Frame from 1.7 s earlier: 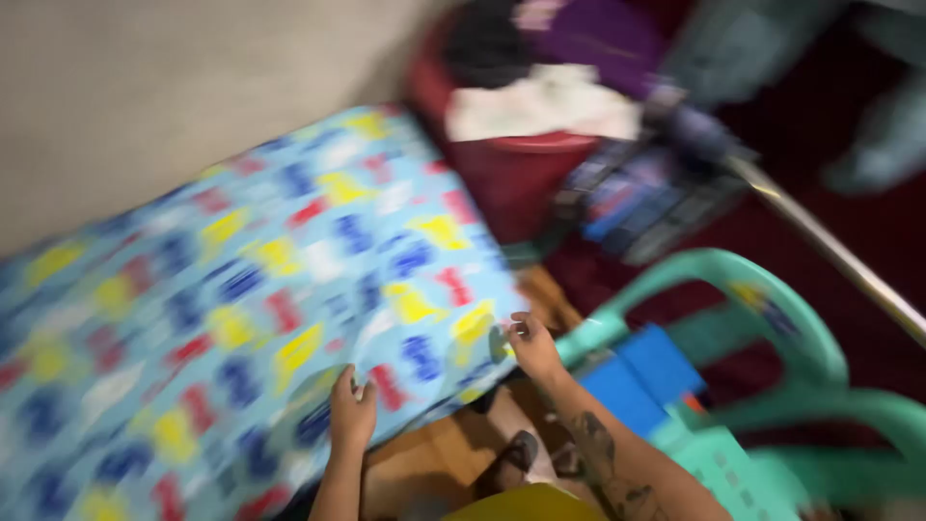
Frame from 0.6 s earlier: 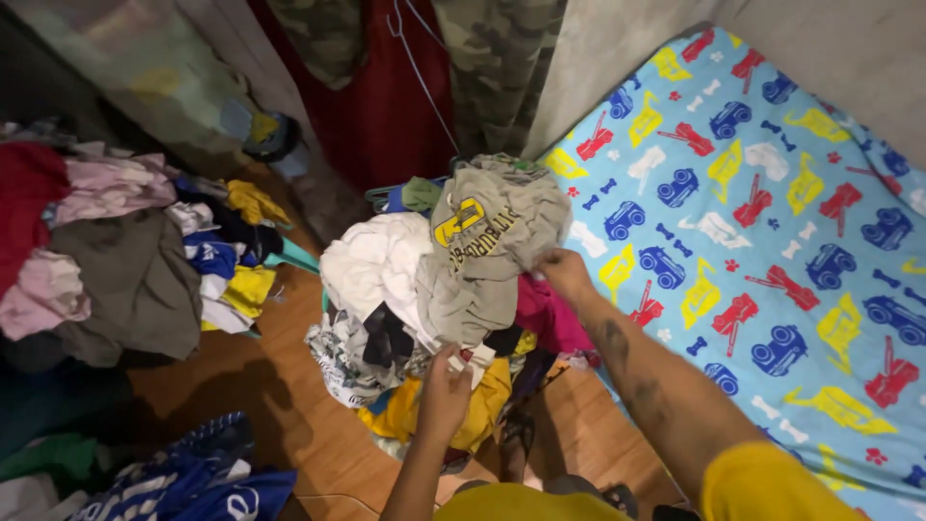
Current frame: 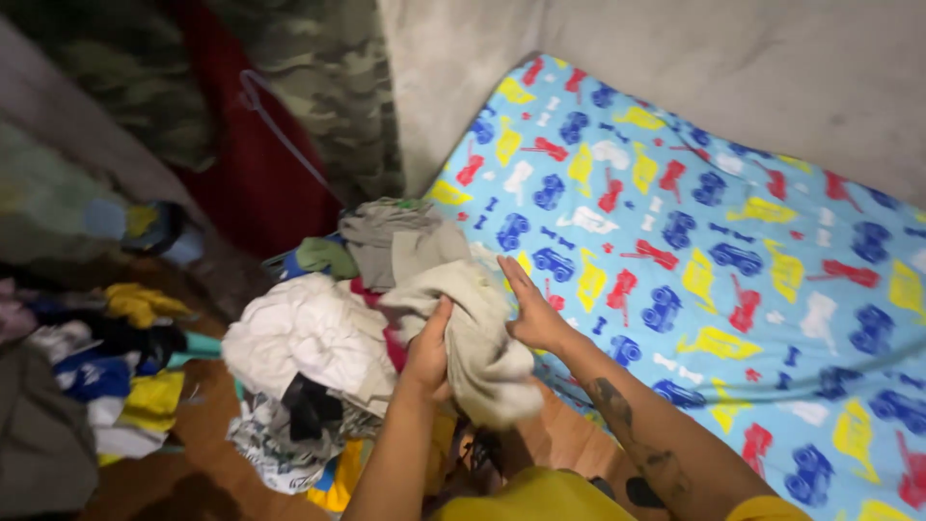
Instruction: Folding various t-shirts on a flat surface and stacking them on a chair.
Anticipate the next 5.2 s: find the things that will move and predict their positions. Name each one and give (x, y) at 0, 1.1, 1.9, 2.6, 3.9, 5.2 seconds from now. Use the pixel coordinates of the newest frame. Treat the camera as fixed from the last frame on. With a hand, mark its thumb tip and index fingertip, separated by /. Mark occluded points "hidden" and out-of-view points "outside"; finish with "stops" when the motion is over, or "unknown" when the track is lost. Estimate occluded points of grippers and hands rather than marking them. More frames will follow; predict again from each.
light grey Steelers t-shirt: (466, 336) (711, 429) (704, 432) (690, 427) (717, 332) (730, 359)
left hand: (444, 298)/(480, 291) (558, 327)/(551, 300) (554, 348)/(544, 336) (550, 309)/(535, 291) (524, 344)/(497, 327) (488, 401)/(488, 380)
right hand: (514, 320)/(498, 263) (896, 505)/outside outside outside (848, 519)/outside outside

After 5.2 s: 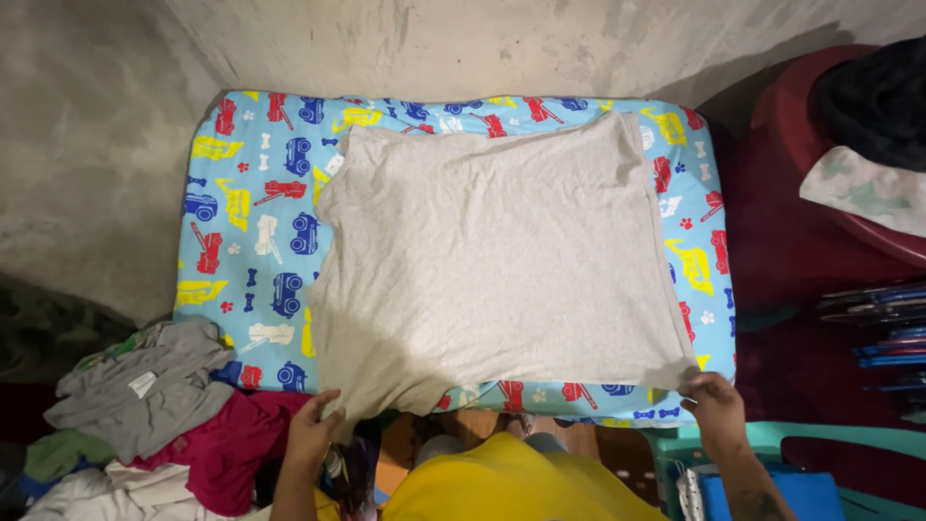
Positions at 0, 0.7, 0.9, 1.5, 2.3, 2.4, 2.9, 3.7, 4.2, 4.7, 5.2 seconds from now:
light grey Steelers t-shirt: (499, 260) (506, 303) (507, 311) (501, 246) (511, 303) (511, 311) (525, 319) (506, 291) (504, 284) (507, 327) (506, 354)
left hand: (344, 411)/(339, 392) (331, 470)/(325, 467) (325, 465)/(318, 456) (329, 299)/(300, 300) (312, 376)/(291, 369) (330, 365)/(311, 361) (337, 365)/(328, 371) (361, 272)/(339, 256) (358, 206)/(343, 211) (315, 363)/(314, 344) (335, 395)/(329, 388)
right hand: (693, 393)/(694, 381) (700, 461)/(698, 444) (715, 453)/(711, 438) (667, 294)/(695, 288) (650, 362)/(679, 351) (575, 363)/(577, 348) (434, 350)/(445, 338) (600, 256)/(602, 236) (632, 201)/(627, 199) (690, 359)/(688, 350) (638, 395)/(642, 371)

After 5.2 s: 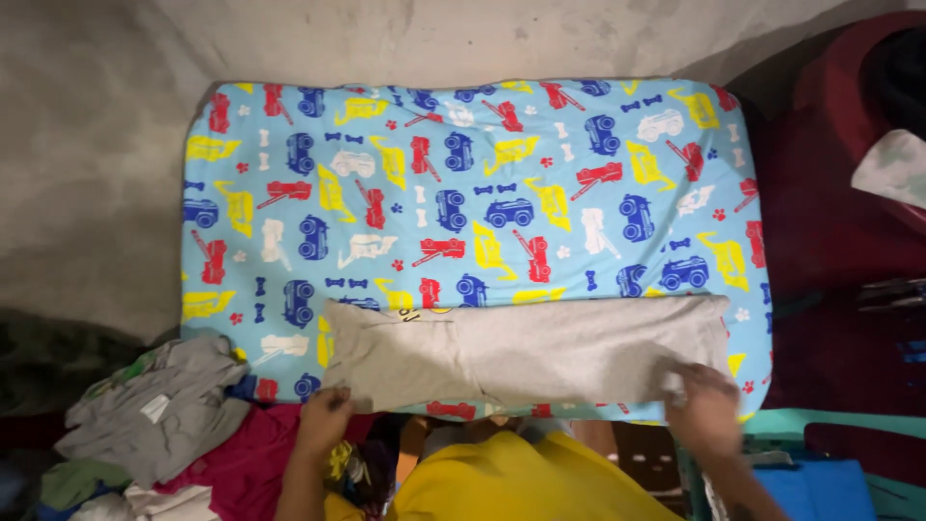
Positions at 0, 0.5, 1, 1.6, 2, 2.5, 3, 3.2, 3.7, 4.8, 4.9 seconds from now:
light grey Steelers t-shirt: (528, 352) (512, 368) (518, 374) (536, 370) (517, 370) (490, 372) (477, 376) (465, 376) (437, 364) (464, 372) (465, 371)
left hand: (351, 400)/(344, 393) (353, 367)/(342, 363) (349, 355)/(327, 335) (472, 360)/(451, 332) (627, 386)/(624, 368) (551, 360)/(524, 331) (563, 370)/(538, 333) (550, 363)/(533, 336) (447, 350)/(427, 321) (444, 374)/(426, 348) (440, 372)/(415, 343)
right hand: (670, 392)/(674, 366) (428, 357)/(444, 355) (443, 352)/(458, 339) (722, 345)/(746, 331) (674, 345)/(675, 320) (583, 395)/(587, 332) (593, 365)/(600, 359) (562, 359)/(560, 345) (488, 402)/(490, 327) (507, 394)/(530, 356) (497, 404)/(522, 374)

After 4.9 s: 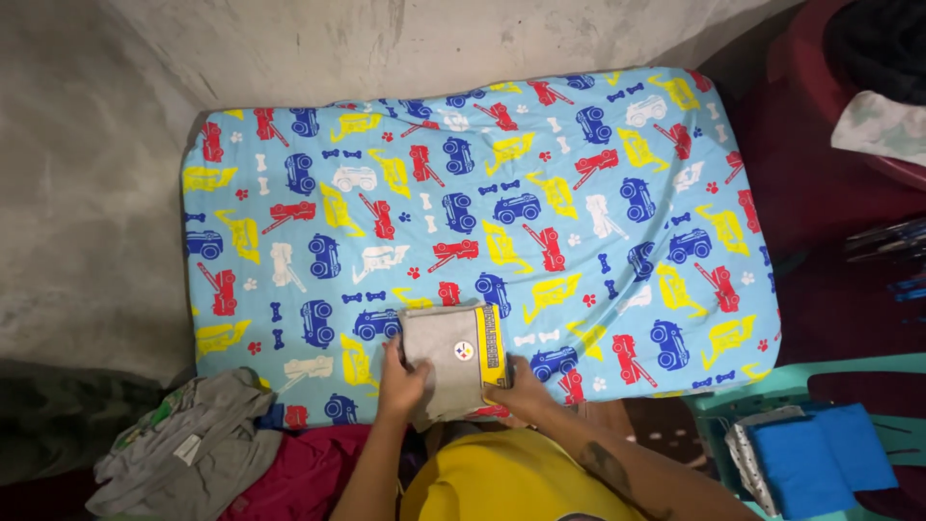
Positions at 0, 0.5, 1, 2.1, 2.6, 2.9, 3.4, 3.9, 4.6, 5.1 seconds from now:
light grey Steelers t-shirt: (454, 359) (506, 325) (516, 340) (597, 379) outside outside outside (878, 498) stops
left hand: (428, 361)/(402, 333) (470, 357)/(451, 354) (478, 373)/(471, 372) (573, 345)/(566, 349) (838, 473)/(813, 471) outside/(897, 514) (863, 507)/(816, 470) (862, 452)/(843, 417) (402, 475)/(376, 462) outside
right hand: (486, 391)/(510, 360) (560, 311)/(572, 295) (566, 364)/(567, 362) (655, 380)/(661, 384) outside outside outside outside (513, 383)/(509, 365) (307, 510)/(296, 491)

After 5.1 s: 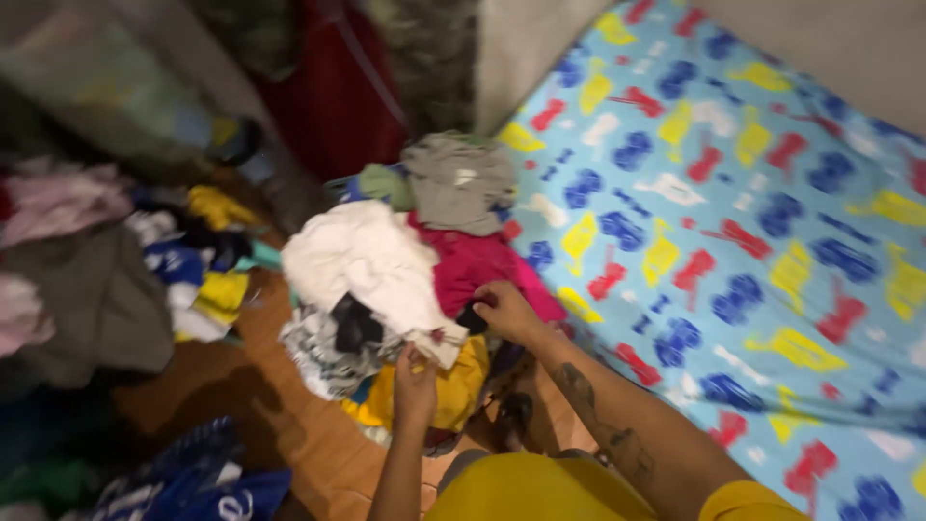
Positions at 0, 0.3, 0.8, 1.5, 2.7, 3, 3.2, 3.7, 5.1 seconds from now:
bright pink t-shirt: (477, 272) (475, 272) (486, 290) (659, 324) (686, 414) (739, 349) (702, 373) (715, 390) (799, 323)
left hand: (435, 360)/(417, 343) (443, 366)/(430, 350) (467, 283)/(474, 279) (561, 221)/(577, 213) (595, 246)/(599, 233) (551, 227)/(560, 230) (533, 279)/(534, 268) (584, 269)/(571, 266) (604, 246)/(562, 217)
right hand: (481, 305)/(483, 288) (495, 285)/(490, 281) (512, 275)/(504, 264) (807, 433)/(790, 416) outside/(844, 520) outside outside/(866, 520) outside (912, 520)/outside

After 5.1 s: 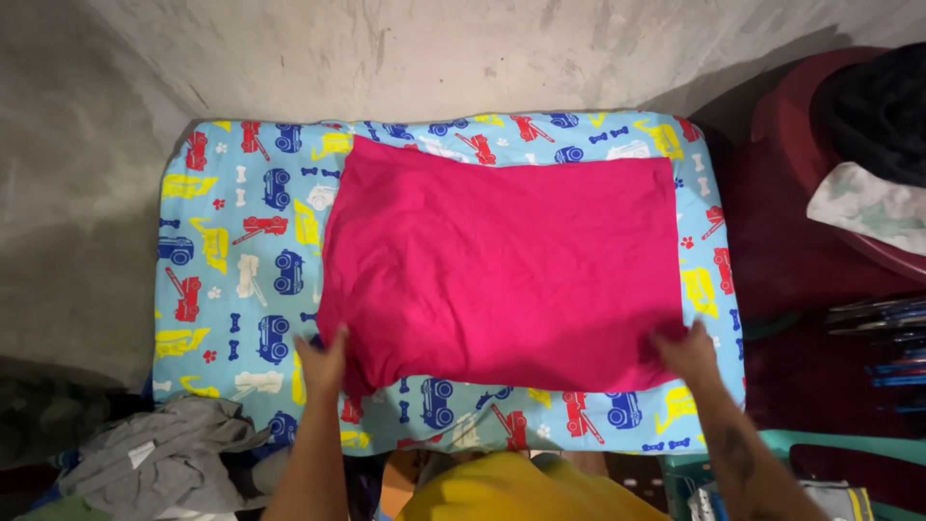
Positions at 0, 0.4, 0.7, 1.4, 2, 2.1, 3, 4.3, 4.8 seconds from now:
bright pink t-shirt: (503, 272) (505, 280) (513, 303) (517, 316) (520, 311) (521, 311) (506, 289) (521, 351) (531, 350)
left hand: (344, 328)/(293, 333) (329, 363)/(331, 372) (310, 402)/(324, 400) (338, 437)/(343, 429) (366, 469)/(361, 444) (351, 471)/(345, 462) (320, 314)/(305, 311) (370, 398)/(344, 396) (382, 409)/(350, 403)
right hand: (652, 335)/(686, 324) (683, 355)/(681, 349) (714, 395)/(713, 352) (717, 405)/(721, 418) (712, 450)/(711, 417) (719, 443)/(717, 423) (676, 308)/(693, 301) (472, 401)/(477, 391) (440, 392)/(457, 369)

